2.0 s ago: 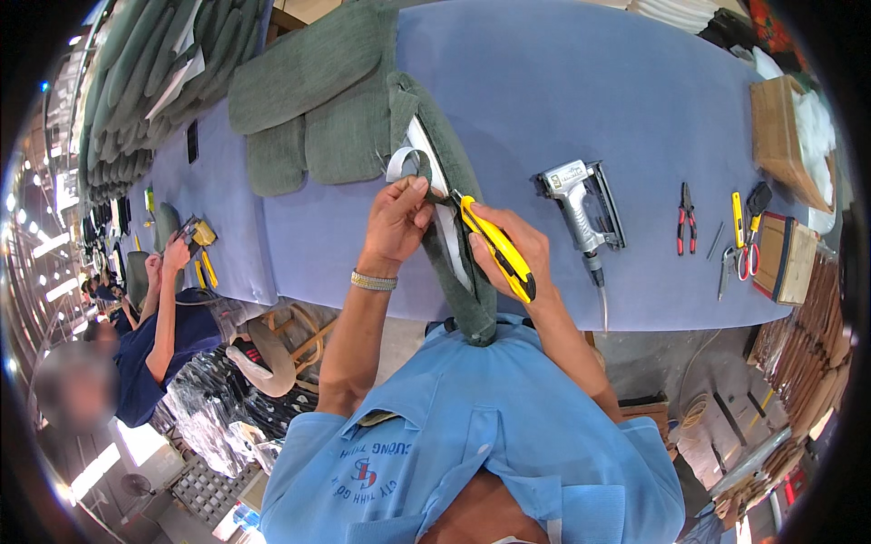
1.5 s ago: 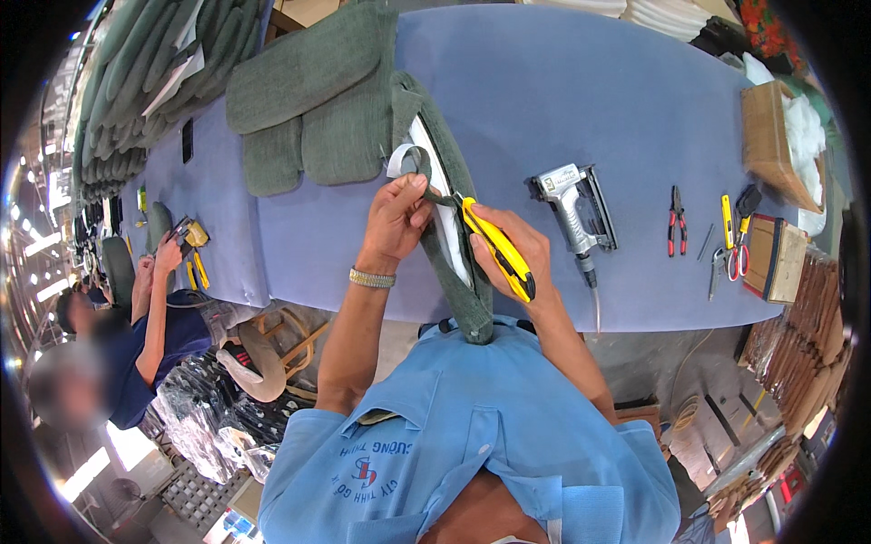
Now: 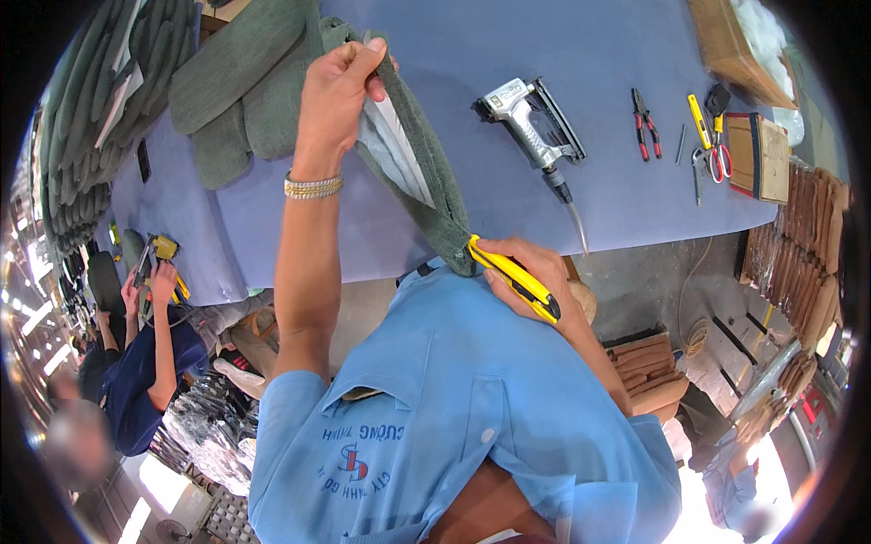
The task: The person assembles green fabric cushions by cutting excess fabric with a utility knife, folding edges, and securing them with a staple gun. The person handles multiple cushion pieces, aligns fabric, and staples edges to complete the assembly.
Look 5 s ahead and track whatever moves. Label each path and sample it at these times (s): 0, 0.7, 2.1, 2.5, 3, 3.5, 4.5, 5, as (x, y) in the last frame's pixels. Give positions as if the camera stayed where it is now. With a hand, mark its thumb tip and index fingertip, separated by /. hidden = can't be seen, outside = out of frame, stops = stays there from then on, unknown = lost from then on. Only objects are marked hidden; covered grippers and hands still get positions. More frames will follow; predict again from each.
green fabric cushion: (406, 150) (369, 162) (352, 198) (352, 198) (352, 198) (352, 198) (327, 196) (351, 179)
large yellow utility knife: (514, 279) (600, 168) (588, 146) stops
green-grey fabric strip: (373, 61) (353, 150) (391, 417) (428, 364) hidden hidden hidden hidden
left hand: (380, 39)/(385, 68) (307, 96)/(321, 109) (396, 425)/(386, 424) (433, 423)/(422, 416) (453, 424)/(450, 420) (415, 375)/(417, 370) (268, 187)/(272, 158) (290, 165)/(287, 141)
right hand: (491, 274)/(483, 247) (580, 160)/(595, 175) (395, 418)/(401, 413) (429, 369)/(433, 363) (373, 248)/(396, 220) (480, 264)/(478, 265) (336, 249)/(329, 185) (293, 105)/(289, 92)

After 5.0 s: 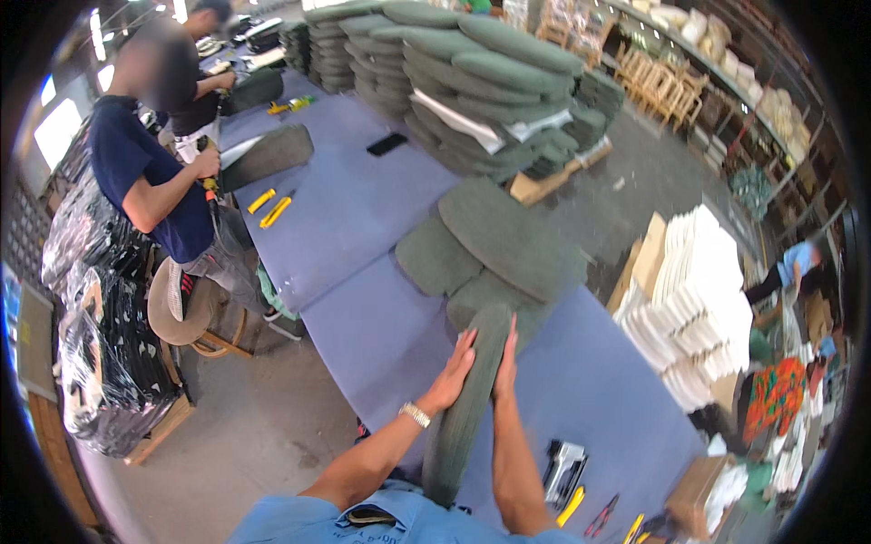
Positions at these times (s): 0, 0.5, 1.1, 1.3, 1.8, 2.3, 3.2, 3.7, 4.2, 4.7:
green fabric cushion: (467, 397) (428, 342) (409, 352) (414, 350) (445, 409) (453, 422) (485, 415) (483, 408) (383, 403) (361, 414)
left hand: (469, 352)/(472, 331) (385, 326)/(397, 305) (382, 353)/(385, 334) (394, 352)/(393, 332) (431, 414)/(408, 359) (431, 447)/(423, 404) (513, 436)/(526, 387) (455, 442)/(453, 379) (339, 330)/(325, 309) (243, 334)/(282, 349)
right hand: (516, 334)/(510, 315) (437, 317)/(423, 306) (420, 377)/(427, 355) (390, 360)/(427, 323) (468, 431)/(457, 390) (557, 407)/(527, 408) (573, 406)/(546, 404) (665, 491)/(681, 446) unknown

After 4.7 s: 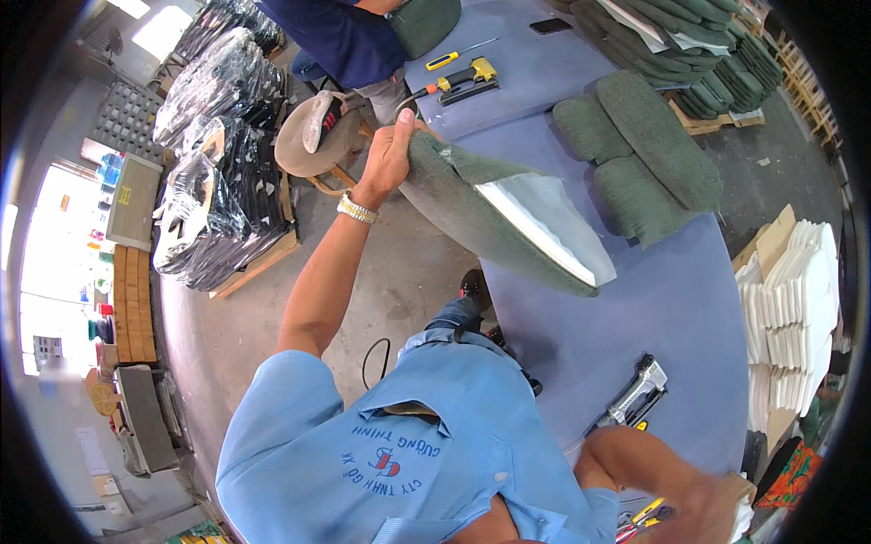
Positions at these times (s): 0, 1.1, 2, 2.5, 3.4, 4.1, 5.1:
green fabric cushion: (501, 215) (543, 302) (549, 303) (549, 303) (549, 303) (549, 303) (551, 286)
large yellow utility knife: (640, 426) (640, 426) (629, 445) (644, 453) stops
silver pneumatic staple gun: (638, 392) (638, 392) (638, 392) (646, 396) (643, 412) (647, 408) (641, 416)
round wooden stool: (462, 451) (462, 451) (481, 417) (473, 408) (491, 403) hidden hidden
left hand: (407, 110)/(436, 143) (482, 236)/(489, 206) (474, 404)/(482, 393) (452, 422)/(446, 416) (485, 386)/(488, 382) (361, 530)/outside (521, 345)/(554, 343)
right hand: (699, 532)/(719, 516) (564, 415)/(569, 406) (617, 447)/(633, 441) (615, 390)/(634, 382) (629, 417)/(641, 413) (631, 412)/(642, 409) (568, 384)/(575, 370)

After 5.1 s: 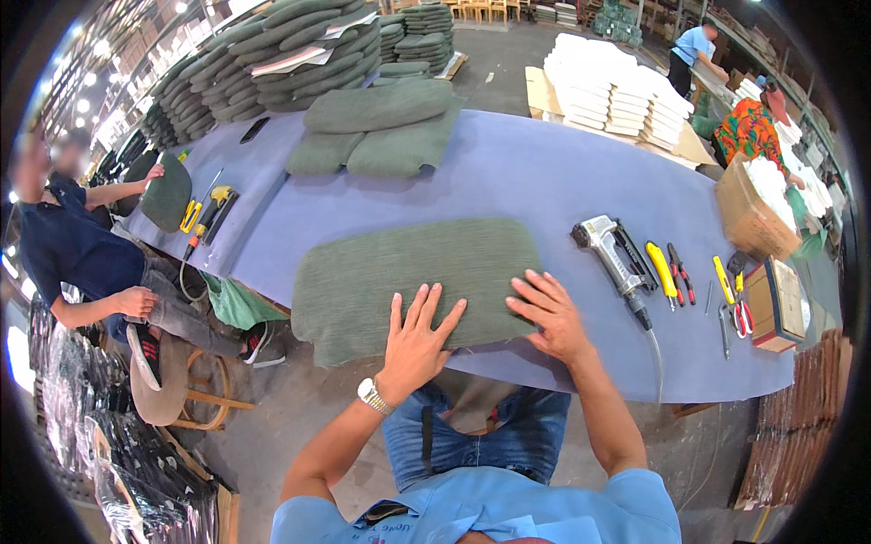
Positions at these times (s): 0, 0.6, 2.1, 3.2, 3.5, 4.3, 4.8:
green fabric cushion: (415, 283) (431, 253) (459, 330) (432, 246) (415, 238) (436, 231) (456, 282)
left hand: (447, 349)/(463, 303) (467, 219)/(463, 190) (571, 303)/(580, 287) (314, 287)/(309, 273) (290, 241)/(307, 265) (267, 240)/(302, 245) (272, 308)/(302, 310)
right hand: (528, 322)/(513, 298) (534, 196)/(535, 211) (585, 304)/(587, 284) (555, 180)/(561, 160) (369, 247)/(346, 204) (313, 243)/(323, 226) (317, 304)/(313, 289)

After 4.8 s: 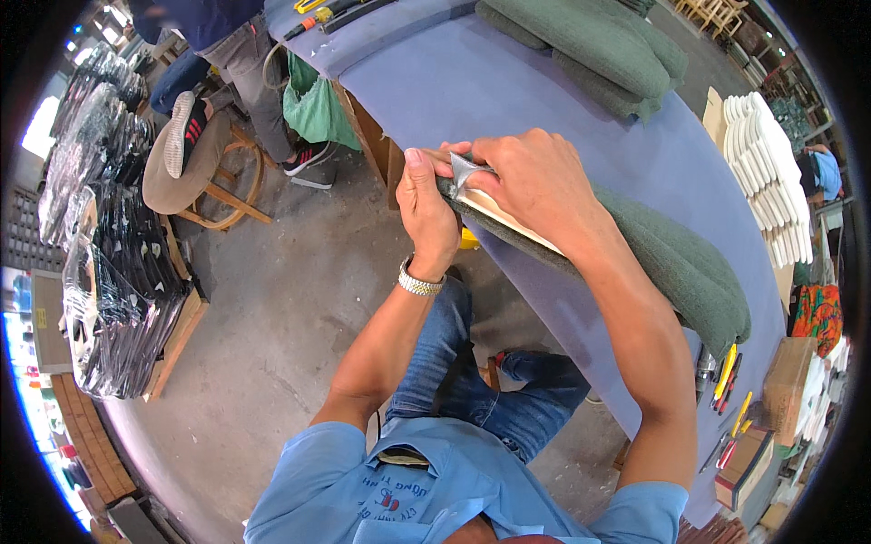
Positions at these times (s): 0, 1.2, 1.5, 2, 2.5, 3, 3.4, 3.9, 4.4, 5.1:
green fabric cushion: (606, 252) (614, 228) (606, 237) (604, 249) (627, 204) (638, 181) (625, 185) (618, 182) (639, 206) (650, 236)
left hand: (408, 151)/(444, 175) (456, 127)/(441, 124) (452, 144)/(436, 139) (445, 165)/(432, 149) (501, 148)/(511, 98) (562, 156)/(551, 107) (541, 182)/(538, 137) (530, 197)/(532, 159) (542, 245)/(543, 179) (547, 254)/(561, 201)
right hand: (473, 181)/(473, 158) (484, 129)/(495, 116) (475, 138)/(486, 130) (468, 150)/(475, 140) (545, 119)/(533, 93) (596, 124)/(585, 107) (578, 157)/(571, 146) (562, 188)/(561, 176) (579, 226)/(583, 217) (582, 247)/(582, 238)

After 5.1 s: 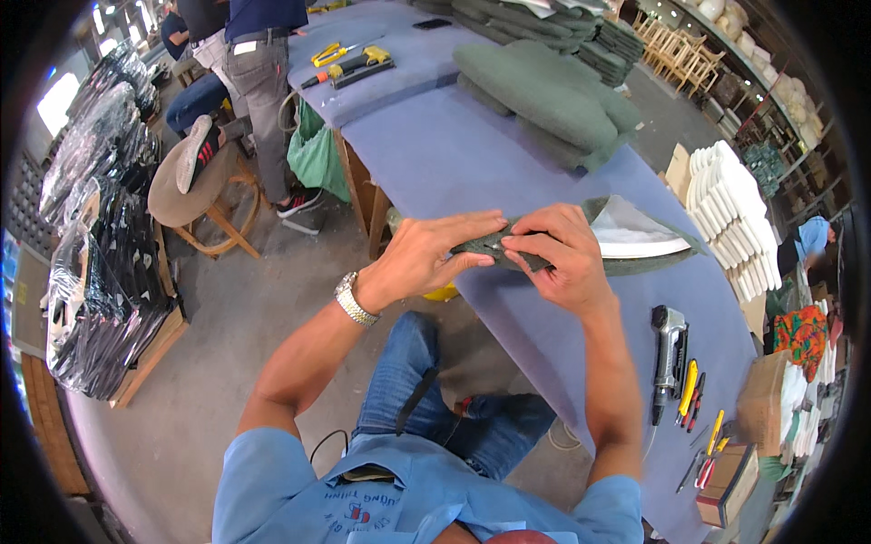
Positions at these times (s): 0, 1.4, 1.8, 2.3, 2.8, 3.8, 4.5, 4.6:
green fabric cushion: (572, 242) (571, 271) (585, 279) (557, 278) (541, 271) (534, 279) (555, 335) (555, 335)
left hand: (489, 261)/(500, 221) (487, 287)/(503, 251) (483, 286)/(510, 277) (510, 232)/(513, 201) (551, 339)/(557, 282) (563, 344)/(573, 301) unknown
right hand: (517, 256)/(513, 244) (524, 294)/(494, 315) (541, 327)/(514, 334) (666, 329)/(674, 315) (564, 275)/(579, 248) (633, 311)/(626, 296) (637, 369)/(634, 362) (637, 369)/(634, 362)

